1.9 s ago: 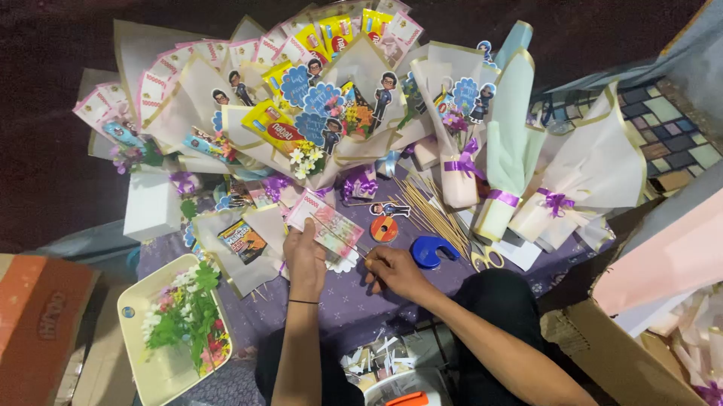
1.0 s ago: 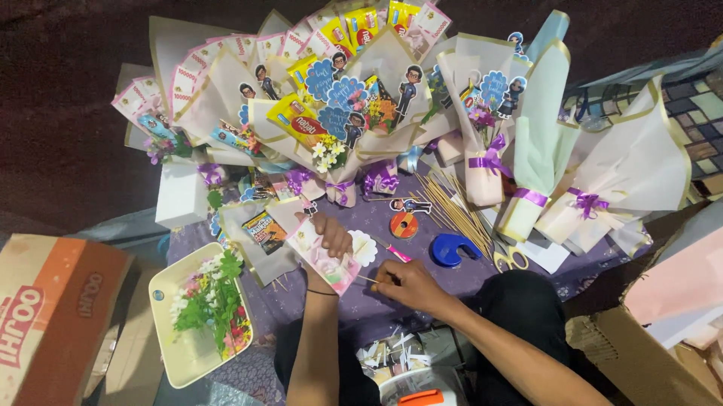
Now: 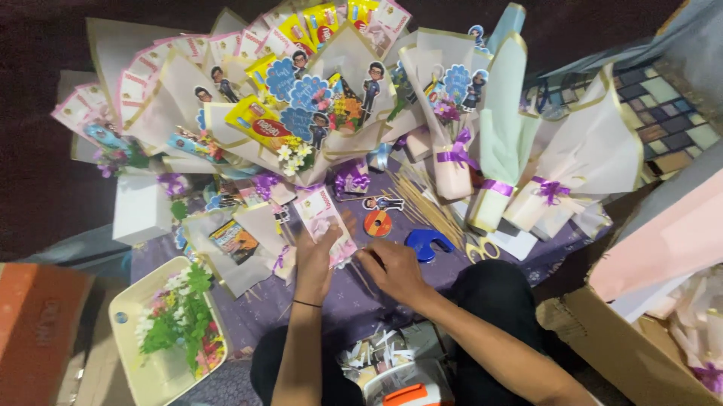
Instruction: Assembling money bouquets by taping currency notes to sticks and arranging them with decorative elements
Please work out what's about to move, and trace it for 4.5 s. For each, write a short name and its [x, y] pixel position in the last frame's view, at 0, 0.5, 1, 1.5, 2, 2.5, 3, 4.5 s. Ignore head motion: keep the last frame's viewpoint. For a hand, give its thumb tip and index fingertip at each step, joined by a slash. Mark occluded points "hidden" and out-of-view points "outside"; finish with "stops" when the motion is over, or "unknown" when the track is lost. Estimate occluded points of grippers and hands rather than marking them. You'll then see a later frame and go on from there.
pink banknote on a stick: [325, 226] [352, 237] [351, 238] [348, 235] [302, 222] [275, 223] [285, 230] [324, 223]
white scalloped paper topper: [334, 256] [334, 256] [334, 256] [334, 256] [334, 256] [334, 256] [332, 258] [413, 172]
left hand: [337, 228]/[326, 208] [356, 246]/[357, 234] [352, 245]/[354, 229] [352, 245]/[354, 230] [298, 216]/[301, 211] [268, 216]/[275, 213] [275, 222]/[282, 219] [330, 219]/[321, 213]
right hand: [359, 254]/[365, 254] [352, 229]/[348, 219] [353, 223]/[350, 221] [371, 189]/[369, 189] [367, 282]/[368, 288] [382, 299]/[388, 302] [342, 268]/[343, 246] [434, 165]/[425, 156]

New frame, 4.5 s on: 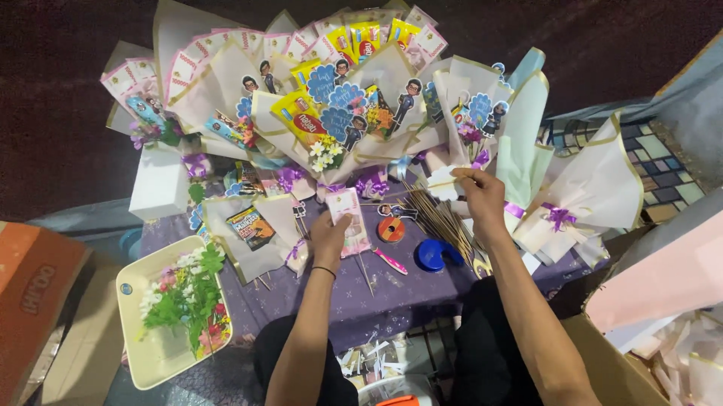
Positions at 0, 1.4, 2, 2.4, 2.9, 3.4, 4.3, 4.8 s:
pink banknote on a stick: [348, 221] [332, 224] [345, 241] [343, 238] [342, 237] [344, 235] [351, 233] [357, 240]
white scalloped paper topper: [445, 183] [433, 193] stops
orange ribbon spool: [391, 229] [391, 229] [408, 217] [412, 212] stops
left hand: [355, 218]/[346, 212] [327, 214]/[322, 212] [341, 226]/[336, 227] [336, 224]/[332, 225] [333, 224]/[330, 226] [338, 221]/[335, 223] [343, 222]/[341, 222] [351, 227]/[346, 227]
right hand: [461, 181]/[454, 172] [413, 266]/[412, 238] [408, 238]/[404, 235] [375, 297]/[373, 293] [388, 299]/[394, 300] [402, 339]/[395, 332] [401, 322]/[396, 318] [394, 304]/[389, 302]

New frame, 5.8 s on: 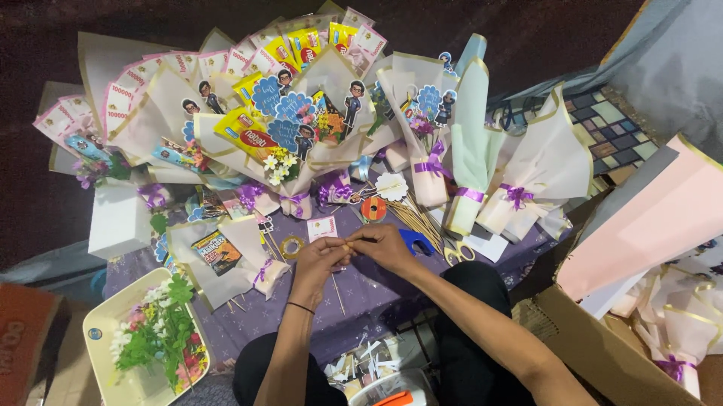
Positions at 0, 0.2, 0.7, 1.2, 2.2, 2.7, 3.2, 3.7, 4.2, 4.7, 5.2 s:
blue tape dispenser: [416, 240] [416, 240] [416, 240] [416, 240] [416, 240] [416, 240] [416, 240] [406, 240] [397, 240] [351, 241] [330, 230]
left hand: [346, 249]/[346, 243] [344, 249]/[343, 243] [344, 253]/[344, 243] [341, 249]/[344, 247] [345, 245]/[350, 245] [324, 236]/[330, 235] [323, 239]/[327, 237] [328, 243]/[327, 238] [340, 254]/[341, 250] [356, 244]/[346, 230] [321, 229]/[319, 224]
right hand: [352, 246]/[348, 245] [350, 246]/[345, 246] [349, 247]/[351, 247] [350, 243]/[352, 245] [352, 241]/[350, 243] [355, 269]/[361, 274] [372, 337]/[369, 343] [378, 260]/[374, 257] [396, 264]/[393, 234] [355, 263]/[347, 212] [356, 230]/[349, 218]

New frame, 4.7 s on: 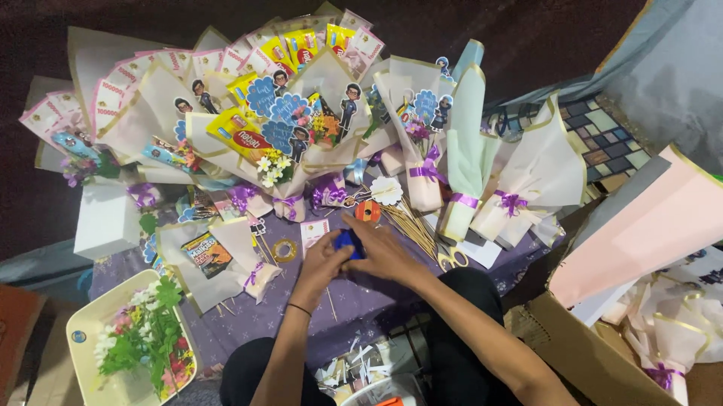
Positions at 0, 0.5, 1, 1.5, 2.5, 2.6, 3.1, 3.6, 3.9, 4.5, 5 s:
blue tape dispenser: [347, 244] [327, 230] [333, 232] [332, 238] [336, 244] [337, 245] [333, 243] [336, 248] [338, 253] [312, 233] [320, 238]
left hand: [352, 247]/[342, 233] [316, 231]/[315, 226] [327, 235]/[316, 229] [333, 237]/[319, 228] [333, 234]/[334, 234] [333, 235]/[334, 234] [328, 230]/[333, 229] [328, 233]/[336, 237] [332, 237]/[339, 240] [291, 227]/[315, 230] [303, 228]/[325, 225]
right hand: [350, 267]/[343, 215] [352, 234]/[345, 221] [350, 237]/[349, 234] [356, 227]/[352, 219] [353, 229]/[354, 234] [353, 231]/[354, 234] [356, 230]/[349, 233] [351, 237]/[351, 238] [354, 241]/[354, 243] [361, 244]/[353, 250] [338, 247]/[345, 234]

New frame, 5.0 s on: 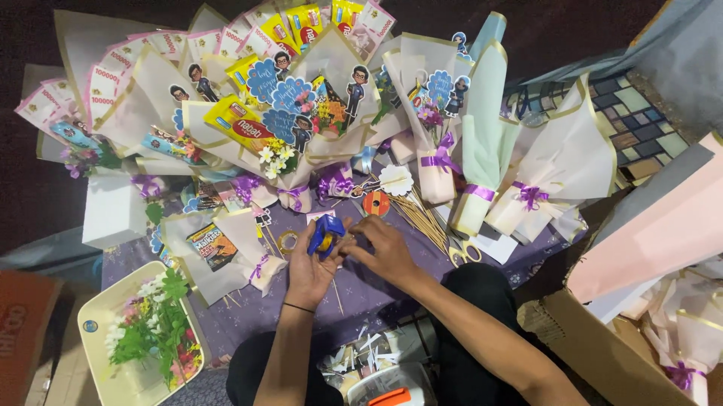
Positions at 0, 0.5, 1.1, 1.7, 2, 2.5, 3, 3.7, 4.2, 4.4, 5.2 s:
blue tape dispenser: [325, 235] [327, 235] [329, 239] [329, 238] [330, 236] [329, 236] [323, 234] [304, 228] stops
left hand: [308, 222]/[332, 219] [310, 223]/[333, 222] [311, 221]/[342, 227] [310, 223]/[341, 228] [313, 220]/[344, 226] [310, 224]/[339, 228] [303, 222]/[329, 224] [284, 221]/[306, 224] stops
right hand: [343, 246]/[352, 232] [344, 245]/[352, 231] [363, 226]/[357, 220] [360, 234]/[357, 233] [364, 225]/[362, 230] [360, 231]/[353, 223] [365, 227]/[358, 228] [354, 324]/[352, 330] [357, 315]/[355, 316] [357, 303]/[345, 308] [353, 260]/[353, 268]

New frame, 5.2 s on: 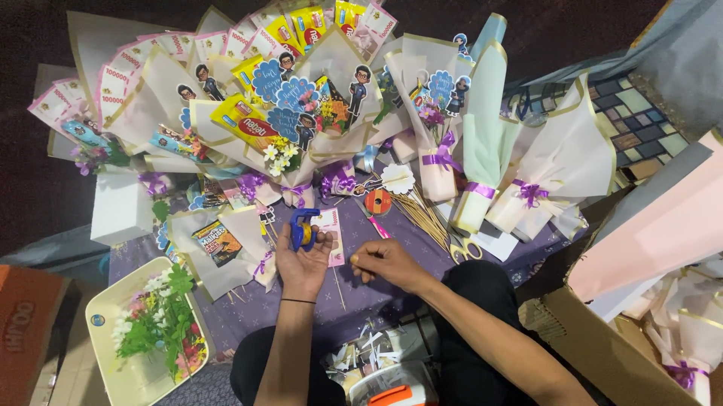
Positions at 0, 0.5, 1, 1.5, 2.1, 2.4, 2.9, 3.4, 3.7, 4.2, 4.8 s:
blue tape dispenser: [303, 229] [313, 236] [346, 261] [348, 265] [351, 267] [351, 267] [351, 267] [351, 267] [351, 267] [332, 256] [332, 255]
left hand: [283, 223]/[304, 226] [294, 224]/[310, 226] [340, 234]/[347, 231] [345, 236]/[346, 236] [348, 252]/[351, 248] [344, 247]/[349, 242] [349, 243]/[350, 239] [346, 244]/[352, 244] [344, 240]/[348, 238] [323, 233]/[325, 235] [319, 234]/[319, 233]
right hand: [354, 259]/[354, 267] [366, 246]/[353, 239] [383, 220]/[352, 225] [370, 210]/[361, 266] [359, 244]/[376, 277] [364, 223]/[378, 273] [372, 221]/[384, 284] [364, 219]/[371, 272] [364, 231]/[360, 233] [347, 265]/[349, 261] [345, 258]/[347, 257]

